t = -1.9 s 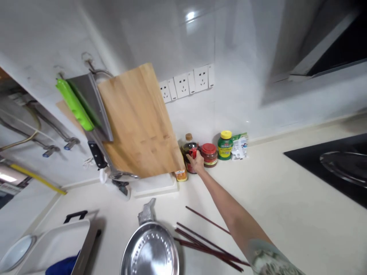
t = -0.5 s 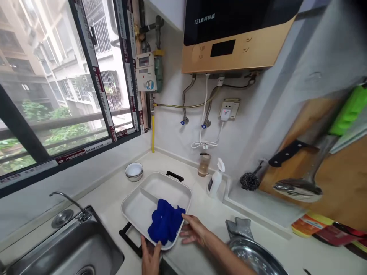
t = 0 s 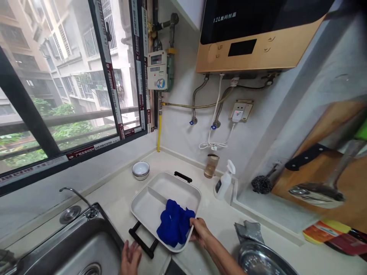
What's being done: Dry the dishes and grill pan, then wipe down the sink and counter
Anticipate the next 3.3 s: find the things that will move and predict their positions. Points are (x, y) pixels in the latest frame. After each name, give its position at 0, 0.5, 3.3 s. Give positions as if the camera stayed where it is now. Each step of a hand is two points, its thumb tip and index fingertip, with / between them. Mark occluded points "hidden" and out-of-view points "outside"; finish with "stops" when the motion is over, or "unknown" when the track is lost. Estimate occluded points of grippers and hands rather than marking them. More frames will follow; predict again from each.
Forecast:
left hand: (136, 243)/(127, 239) (140, 233)/(135, 230) unknown
right hand: (189, 224)/(190, 221) (187, 229)/(188, 232) unknown

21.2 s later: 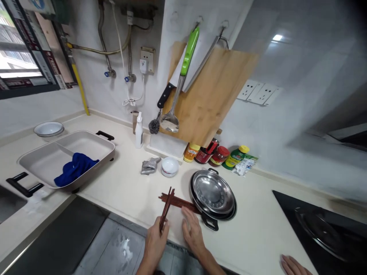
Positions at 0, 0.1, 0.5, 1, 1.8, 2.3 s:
large bunch of brown chopsticks: (179, 202) (179, 202) (184, 203) (175, 207) (145, 211) outside
small bunch of brown chopsticks: (166, 209) (173, 199) (178, 194) hidden hidden hidden
left hand: (167, 222)/(167, 223) (169, 211)/(170, 210) (184, 201)/(178, 196) (173, 212)/(175, 205) (155, 211)/(152, 207) outside
right hand: (184, 220)/(182, 210) (197, 224)/(190, 219) unknown

